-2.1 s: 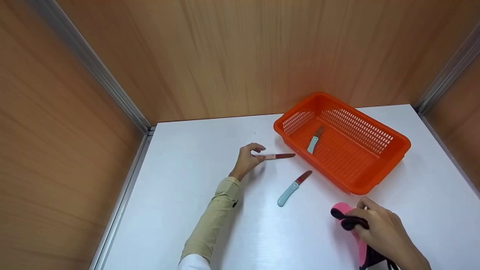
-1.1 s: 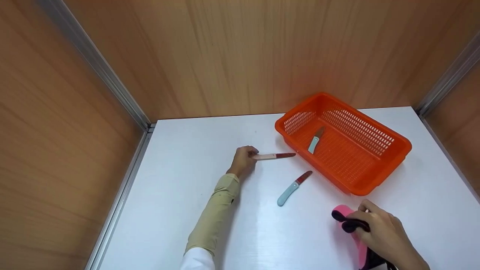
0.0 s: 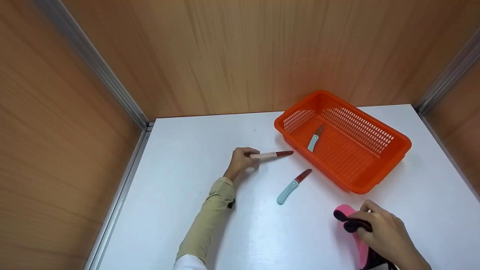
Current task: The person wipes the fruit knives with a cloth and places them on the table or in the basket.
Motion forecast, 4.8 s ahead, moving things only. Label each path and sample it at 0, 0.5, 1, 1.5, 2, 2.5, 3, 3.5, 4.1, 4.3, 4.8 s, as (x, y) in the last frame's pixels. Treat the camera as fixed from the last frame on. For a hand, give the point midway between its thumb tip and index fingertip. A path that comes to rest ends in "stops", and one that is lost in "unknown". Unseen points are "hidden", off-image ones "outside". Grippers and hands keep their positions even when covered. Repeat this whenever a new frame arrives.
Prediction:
pale pink-handled fruit knife: (271, 154) (269, 154) (269, 160) (274, 173) (283, 193) (293, 205) (294, 209) (295, 209) (290, 210) (288, 210) (283, 209)
pink cloth with black trim: (359, 232) (360, 233) (358, 231) (354, 227) (349, 217) (338, 209) (320, 200) (321, 200) (328, 209) (330, 210) (335, 211)
left hand: (255, 157) (253, 157) (249, 164) (252, 179) (260, 199) (268, 211) (272, 213) (270, 215) (264, 217) (262, 217) (257, 215)
right hand: (349, 225) (350, 225) (349, 223) (352, 213) (353, 200) (342, 192) (314, 213) (316, 214) (323, 214) (326, 214) (331, 210)

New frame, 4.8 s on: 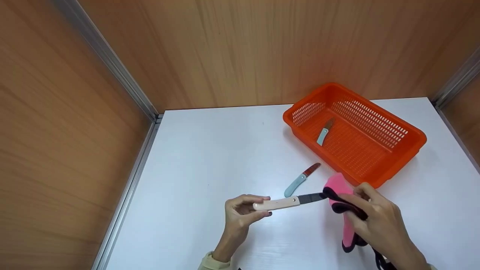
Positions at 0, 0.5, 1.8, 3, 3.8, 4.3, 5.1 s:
pink cloth with black trim: (343, 205) (349, 207) (323, 194) (337, 208) (349, 207) (330, 206) (320, 195)
right hand: (339, 204) (346, 200) (316, 211) (334, 208) (348, 197) (325, 201) (313, 210)

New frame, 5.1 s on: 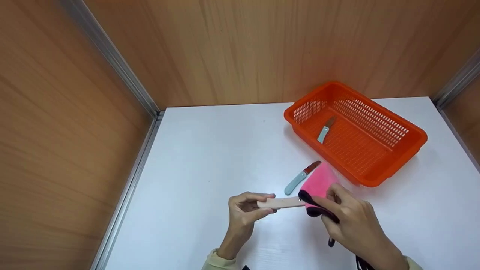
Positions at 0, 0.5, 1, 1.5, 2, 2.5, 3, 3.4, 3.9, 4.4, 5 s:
pale pink-handled fruit knife: (294, 202) (291, 202) (289, 202) (286, 201) (286, 199) (289, 202) (292, 202) (291, 202) (286, 201) (282, 199) (285, 205)
pink cloth with black trim: (319, 192) (322, 198) (327, 202) (334, 204) (345, 203) (337, 201) (320, 197) (316, 192) (325, 200) (336, 205) (339, 208)
left hand: (267, 205) (263, 206) (259, 206) (258, 204) (256, 204) (261, 206) (264, 207) (263, 208) (257, 205) (253, 202) (251, 199)
right hand: (313, 207) (317, 206) (324, 206) (331, 203) (342, 197) (333, 196) (315, 204) (307, 207) (320, 204) (333, 204) (335, 206)

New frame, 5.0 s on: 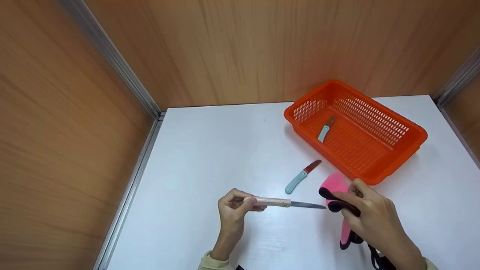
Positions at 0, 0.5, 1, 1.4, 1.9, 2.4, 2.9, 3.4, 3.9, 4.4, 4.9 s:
pink cloth with black trim: (339, 205) (340, 205) (340, 206) (344, 205) (346, 205) (339, 204) (329, 204) (315, 195) (313, 193) (316, 200) (323, 201)
left hand: (251, 197) (254, 195) (258, 201) (259, 202) (258, 203) (261, 204) (265, 205) (266, 205) (266, 206) (264, 205) (259, 202)
right hand: (335, 204) (335, 203) (335, 203) (339, 199) (343, 193) (336, 193) (322, 195) (309, 204) (302, 209) (310, 207) (316, 205)

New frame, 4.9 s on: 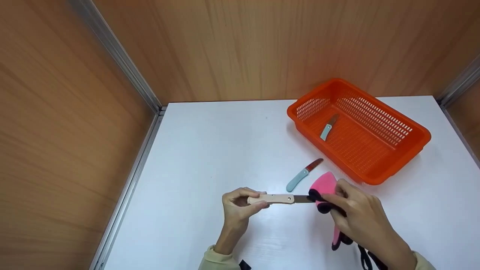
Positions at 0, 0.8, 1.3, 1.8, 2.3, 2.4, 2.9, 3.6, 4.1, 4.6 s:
pale pink-handled fruit knife: (288, 199) (289, 199) (293, 201) (296, 204) (296, 206) (296, 206) (293, 205) (289, 200) (286, 194) (289, 195)
pink cloth with black trim: (325, 200) (343, 200) (338, 201) (317, 198) (315, 197) (315, 197) (323, 204) (336, 206) (341, 204) (343, 193)
left hand: (261, 200) (262, 202) (266, 203) (270, 205) (270, 207) (269, 206) (266, 205) (263, 200) stops
right hand: (319, 204) (340, 198) (333, 196) (309, 208) (307, 213) (308, 213) (318, 208) (333, 203) (336, 200) (340, 185)

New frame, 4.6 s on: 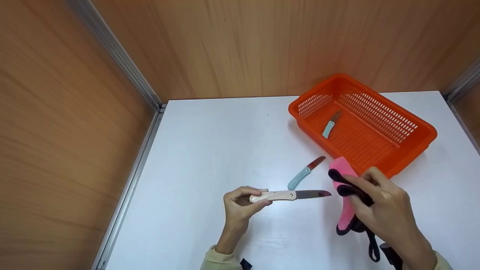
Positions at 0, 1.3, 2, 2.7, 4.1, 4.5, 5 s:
pale pink-handled fruit knife: (290, 195) (291, 199) (290, 194) (291, 191) (297, 193) (295, 185) (312, 162)
pink cloth with black trim: (346, 194) (317, 195) (330, 193) (346, 187) (327, 195) (349, 191) (350, 202)
left hand: (263, 199) (264, 202) (261, 198) (262, 195) (270, 196) (267, 189) (285, 172)
right hand: (343, 186) (312, 204) (327, 196) (345, 185) (324, 197) (343, 193) (345, 200)

